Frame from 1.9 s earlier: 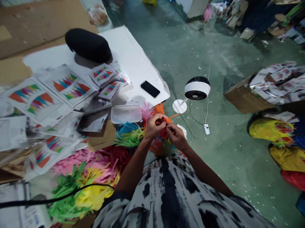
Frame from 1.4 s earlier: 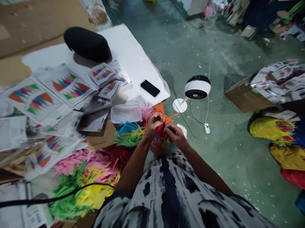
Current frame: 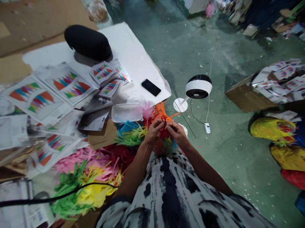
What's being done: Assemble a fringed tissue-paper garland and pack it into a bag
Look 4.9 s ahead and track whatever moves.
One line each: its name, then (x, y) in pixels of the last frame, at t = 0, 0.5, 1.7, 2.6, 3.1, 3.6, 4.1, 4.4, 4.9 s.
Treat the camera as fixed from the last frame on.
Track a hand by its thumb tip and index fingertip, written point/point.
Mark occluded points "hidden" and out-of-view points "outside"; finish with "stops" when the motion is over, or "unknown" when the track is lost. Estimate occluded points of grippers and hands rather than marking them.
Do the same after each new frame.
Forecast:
multicolored fringed tissue garland: (165, 144) (167, 142) (169, 140) (169, 139) (164, 136) (164, 135) (164, 134) (165, 141) (165, 143)
red tissue tassel: (163, 130) (166, 131) (167, 129) (164, 137) (158, 140) (158, 139) (158, 140) hidden hidden
pink tissue tassel: (147, 111) (147, 111) (147, 111) (147, 111) (146, 111) (146, 110) (145, 110) (167, 114) (166, 127)
left hand: (165, 123)/(163, 123) (169, 124)/(168, 125) (170, 122)/(172, 123) (169, 133)/(170, 132) (152, 122)/(151, 122) (152, 119)/(153, 118) (151, 117)/(152, 115) (163, 124)/(164, 120) (169, 122)/(168, 123)
right hand: (166, 126)/(166, 128) (173, 121)/(173, 123) (172, 123)/(170, 125) (178, 123)/(179, 126) (174, 127)/(175, 130) (169, 129)/(171, 132) (169, 129)/(170, 132) stops

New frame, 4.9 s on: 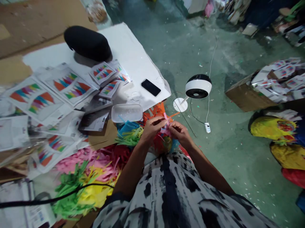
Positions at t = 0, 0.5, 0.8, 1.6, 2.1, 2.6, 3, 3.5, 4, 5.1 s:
multicolored fringed tissue garland: (165, 142) (164, 144) (165, 144) (168, 141) (169, 141) (169, 141) (168, 141) (169, 140) (168, 141) (163, 132)
pink tissue tassel: (165, 127) (165, 130) (164, 130) (168, 125) (169, 128) (168, 127) (167, 127) (170, 127) (164, 127) (149, 126)
yellow tissue tassel: (136, 133) (136, 133) (136, 133) (136, 133) (136, 133) (136, 133) (136, 133) (136, 133) (136, 133) (145, 136)
left hand: (168, 121)/(167, 122) (167, 120)/(168, 123) (168, 121)/(168, 122) (167, 122)/(166, 123) (170, 124)/(168, 124) (172, 126)/(170, 124) (167, 118)/(168, 121) (171, 120)/(172, 121) (170, 121)/(172, 122) (146, 131)/(147, 132)
right hand: (169, 127)/(169, 129) (170, 128)/(170, 131) (169, 128)/(167, 131) (167, 127)/(170, 130) (168, 127)/(169, 128) (172, 125)/(172, 128) (169, 126)/(169, 126) (171, 123)/(172, 124) (169, 126)/(171, 126) (175, 126)/(176, 128)

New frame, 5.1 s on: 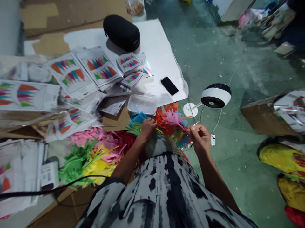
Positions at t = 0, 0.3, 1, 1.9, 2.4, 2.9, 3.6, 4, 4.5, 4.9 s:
multicolored fringed tissue garland: (177, 130) (177, 131) (166, 139) stops
pink tissue tassel: (173, 119) (171, 121) (162, 119) (158, 117) (161, 118) (165, 120) (166, 117) stops
yellow tissue tassel: (155, 130) (157, 130) (164, 135) (162, 136) (163, 134) (162, 136) (164, 134) stops
left hand: (157, 126)/(157, 127) (159, 127)/(160, 130) (168, 128)/(168, 125) (163, 123)/(163, 123) (165, 122)/(165, 122) (166, 124)/(169, 129) (168, 123)/(169, 122) (168, 124)/(169, 124) (167, 124)/(168, 129) (168, 124)/(169, 127)
right hand: (192, 127)/(192, 129) (190, 127)/(190, 129) (166, 135)/(167, 134) (167, 134)/(170, 136) (165, 133)/(167, 135) (168, 136)/(170, 138) (167, 130)/(170, 133) stops

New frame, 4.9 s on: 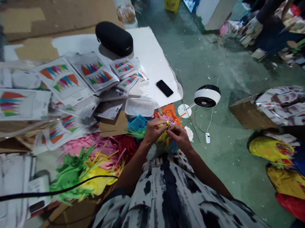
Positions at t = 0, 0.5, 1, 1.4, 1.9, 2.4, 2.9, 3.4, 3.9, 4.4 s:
multicolored fringed tissue garland: (167, 139) (167, 139) (169, 139) (170, 139) (170, 139) (171, 139) (167, 133) (165, 134) (166, 141) (170, 144)
yellow tissue tassel: (165, 132) (165, 131) (168, 132) (170, 131) (170, 132) (169, 135) (165, 137) (164, 140) (165, 142) (169, 145)
light green tissue tassel: (138, 134) (138, 134) (138, 134) (138, 134) (138, 134) (138, 134) (138, 134) (139, 134) (161, 137) (174, 141)
left hand: (167, 124)/(169, 126) (170, 124)/(169, 125) (167, 124)/(166, 125) (170, 128)/(169, 128) (173, 126)/(173, 125) (169, 121)/(171, 122) (158, 131)/(159, 130) (146, 134)/(147, 133) (168, 132)/(168, 129) (175, 127)/(175, 126)
right hand: (167, 131)/(170, 134) (166, 130)/(168, 131) (170, 129)/(170, 131) (170, 129)/(170, 130) (172, 130)/(170, 130) (170, 129)/(171, 126) (176, 126)/(176, 129) (169, 131)/(171, 133) (166, 132)/(166, 132) (173, 136)/(172, 137)

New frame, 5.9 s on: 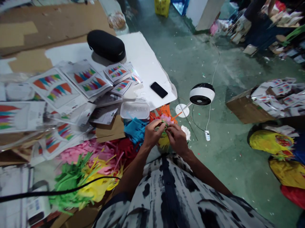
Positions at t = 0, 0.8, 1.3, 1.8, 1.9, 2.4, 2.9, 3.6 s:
yellow tissue tassel: (164, 142) (164, 142) (164, 139) (164, 138) (164, 138) (167, 138) stops
light green tissue tassel: (164, 131) (163, 125) (161, 124) (161, 124) (160, 124) (163, 125) (165, 125) (160, 130)
left hand: (165, 123)/(167, 121) (167, 124)/(169, 126) (164, 121)/(167, 124) (165, 123)/(163, 128) (164, 122)/(163, 128) (167, 128)/(169, 126) stops
right hand: (167, 131)/(165, 131) (166, 132)/(162, 131) (167, 129)/(165, 129) (169, 127)/(168, 129) (168, 128)/(167, 129) (170, 126)/(169, 129) (170, 127)/(170, 129) (174, 124)/(174, 126)

